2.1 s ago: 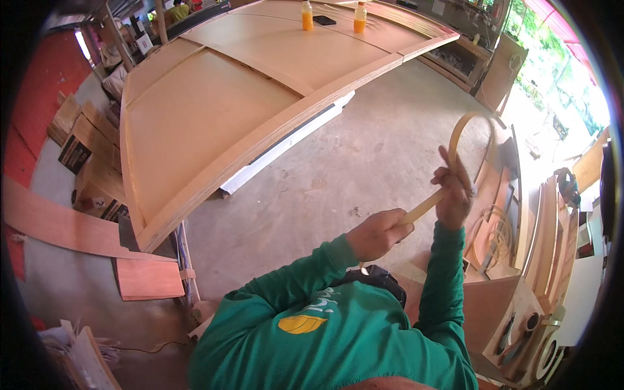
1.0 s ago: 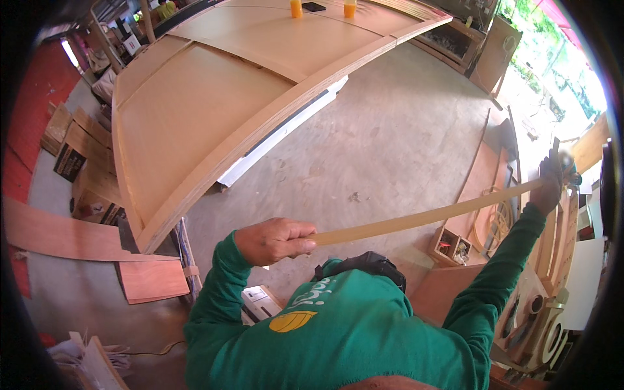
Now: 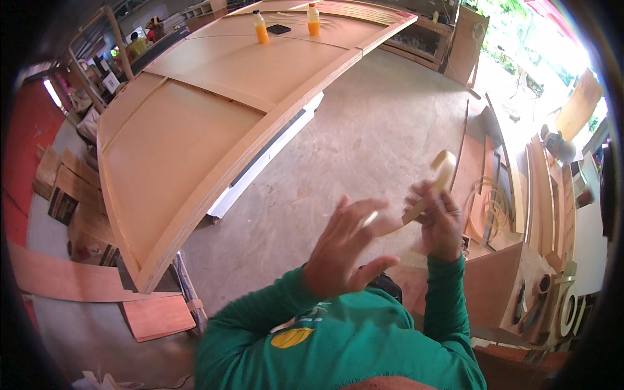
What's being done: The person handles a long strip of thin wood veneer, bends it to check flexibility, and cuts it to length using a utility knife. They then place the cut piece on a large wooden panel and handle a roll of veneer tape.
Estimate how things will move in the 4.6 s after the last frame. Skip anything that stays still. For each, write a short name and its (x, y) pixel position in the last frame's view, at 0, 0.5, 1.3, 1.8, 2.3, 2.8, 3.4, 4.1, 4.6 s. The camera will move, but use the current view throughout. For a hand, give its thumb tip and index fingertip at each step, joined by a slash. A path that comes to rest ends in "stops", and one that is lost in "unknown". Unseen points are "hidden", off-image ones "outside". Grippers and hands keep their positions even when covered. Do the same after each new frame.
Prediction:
cut length of thin veneer strip: (439, 180) (457, 211) (418, 200) (433, 174) (414, 205) (400, 204) (401, 203) (419, 162) (402, 221)
left hand: (396, 263)/(395, 232) (398, 248)/(391, 222) (399, 228)/(394, 220) (386, 233)/(391, 243) (386, 244)/(391, 251) (387, 245)/(393, 246) (384, 243)/(394, 245) (371, 258)/(385, 259) (285, 299)/(290, 295)
right hand: (434, 192)/(423, 184) (504, 180)/(496, 159) (403, 213)/(397, 196) (406, 211)/(402, 192) (399, 230)/(391, 207) (389, 241)/(383, 210) (389, 239)/(382, 207) (420, 190)/(416, 165) (466, 161)/(465, 143)

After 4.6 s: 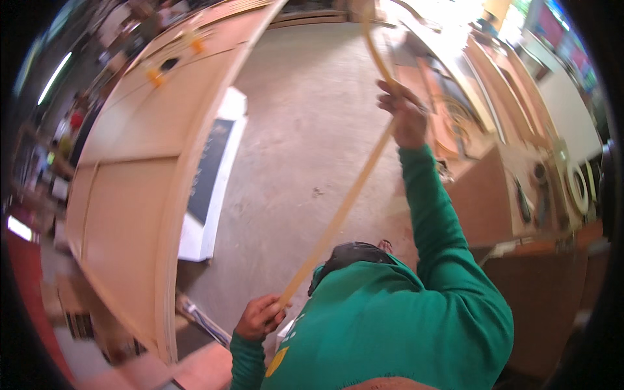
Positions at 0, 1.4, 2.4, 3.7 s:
cut length of thin veneer strip: (353, 193) (395, 146) (396, 156) (243, 86)
left hand: (284, 312)/(286, 306) (357, 202)/(347, 211) (346, 224)/(337, 226) (141, 107)/(145, 104)
right hand: (398, 98)/(388, 81) (426, 92)/(416, 72) (483, 83)/(485, 69) (359, 88)/(353, 87)

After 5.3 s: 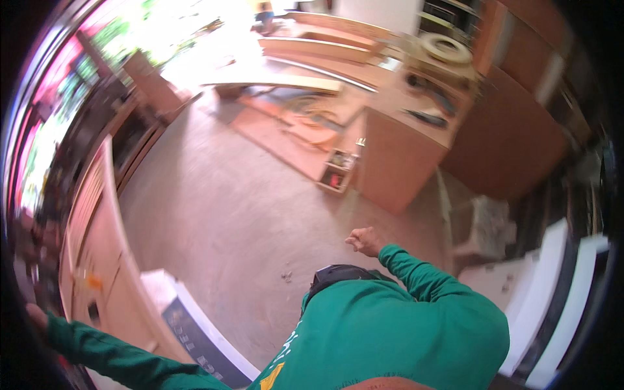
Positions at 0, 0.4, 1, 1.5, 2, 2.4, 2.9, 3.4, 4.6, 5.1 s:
cut length of thin veneer strip: hidden hidden hidden hidden hidden hidden hidden hidden (409, 116) (490, 165)
right hand: (346, 243)/(349, 242) (454, 250)/(454, 249) (471, 172)/(469, 169) (461, 124)/(457, 121) (428, 83)/(420, 79) (380, 125)/(373, 120) (364, 139)/(359, 137) (395, 126)/(390, 121) (415, 125)/(403, 125) (498, 128)/(495, 128)

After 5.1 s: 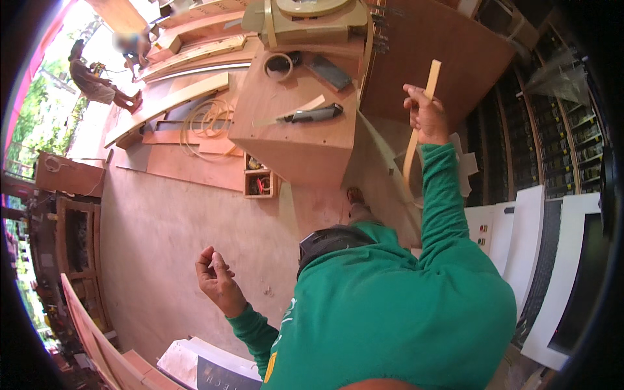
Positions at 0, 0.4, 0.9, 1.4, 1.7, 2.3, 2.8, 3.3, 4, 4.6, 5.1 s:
cut length of thin veneer strip: (411, 148) (381, 111) (400, 64) (377, 9) outside (405, 33) (425, 76) (493, 81) (412, 102) (372, 26) (324, 11)
long veneer tape strip attached to a roll: (369, 49) (369, 49) (396, 18) outside outside (332, 36) (384, 33) (396, 129) (381, 186) (299, 111) (314, 90)
left hand: (215, 254)/(212, 249) (279, 196)/(275, 195) (294, 158)/(289, 161) (314, 123)/(304, 115) (357, 123)/(334, 101) (372, 40)/(367, 38) (361, 25)/(352, 27) (301, 191)/(324, 158) (272, 319)/(282, 303) (279, 385)/(285, 371) outside
right hand: (410, 90)/(405, 89) (365, 66)/(366, 70) (399, 25)/(397, 28) outside outside outside (397, 58)/(389, 54) (473, 80)/(453, 75) (400, 24)/(404, 30) outside outside

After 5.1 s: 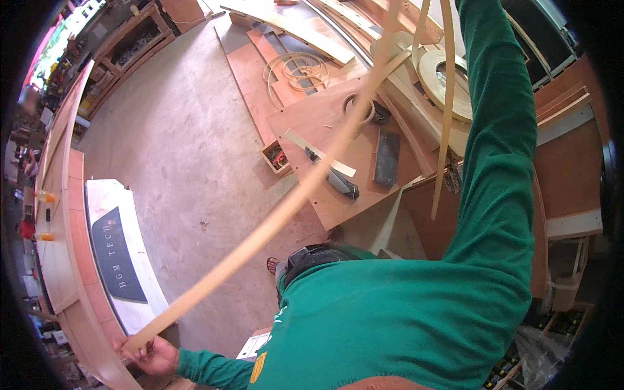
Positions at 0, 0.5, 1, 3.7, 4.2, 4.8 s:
cut length of thin veneer strip: (448, 107) (413, 128) (275, 132) (333, 266) (197, 249) (179, 246)
long veneer tape strip attached to a roll: (297, 195) (310, 282) (114, 255) (168, 270) (171, 264) (171, 263)
right hand: outside (261, 25)/(256, 12) (187, 124)/(209, 152) (355, 226)/(361, 218) (190, 263)/(209, 247) (178, 258)/(189, 267)

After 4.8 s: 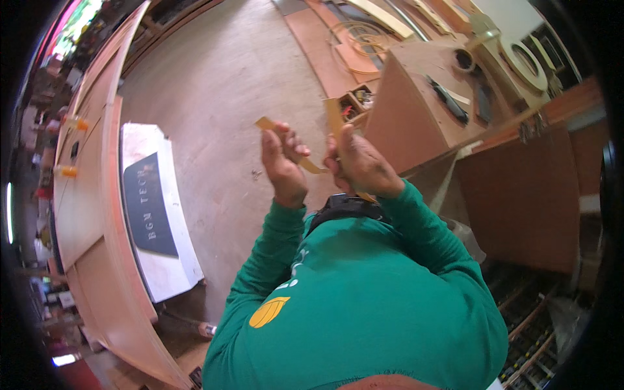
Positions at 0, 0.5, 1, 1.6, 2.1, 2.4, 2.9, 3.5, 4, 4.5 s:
cut length of thin veneer strip: (336, 122) (316, 131) (309, 146) (304, 143) (300, 145) (303, 147) (302, 146) (298, 130) (295, 132) (289, 128)
long veneer tape strip attached to a roll: (297, 156) (301, 144) (287, 132) (291, 131) (288, 134) (294, 137) (289, 138) (290, 124) (288, 127) (282, 122)
left hand: (265, 132)/(285, 124) (276, 127)/(300, 120) (291, 134)/(312, 128) (299, 136)/(290, 116) (299, 141)/(280, 118) (304, 144)/(287, 120) (299, 142)/(281, 127) (299, 131)/(280, 112) (291, 134)/(279, 114) (286, 127)/(273, 109)
right hand: (336, 134)/(333, 157) (327, 142)/(330, 141) (313, 154)/(314, 137) (317, 158)/(313, 142) (315, 159)/(309, 143) (314, 161)/(309, 143) (313, 163)/(307, 139) (320, 150)/(309, 128) (319, 151)/(307, 127) (314, 152)/(302, 129)

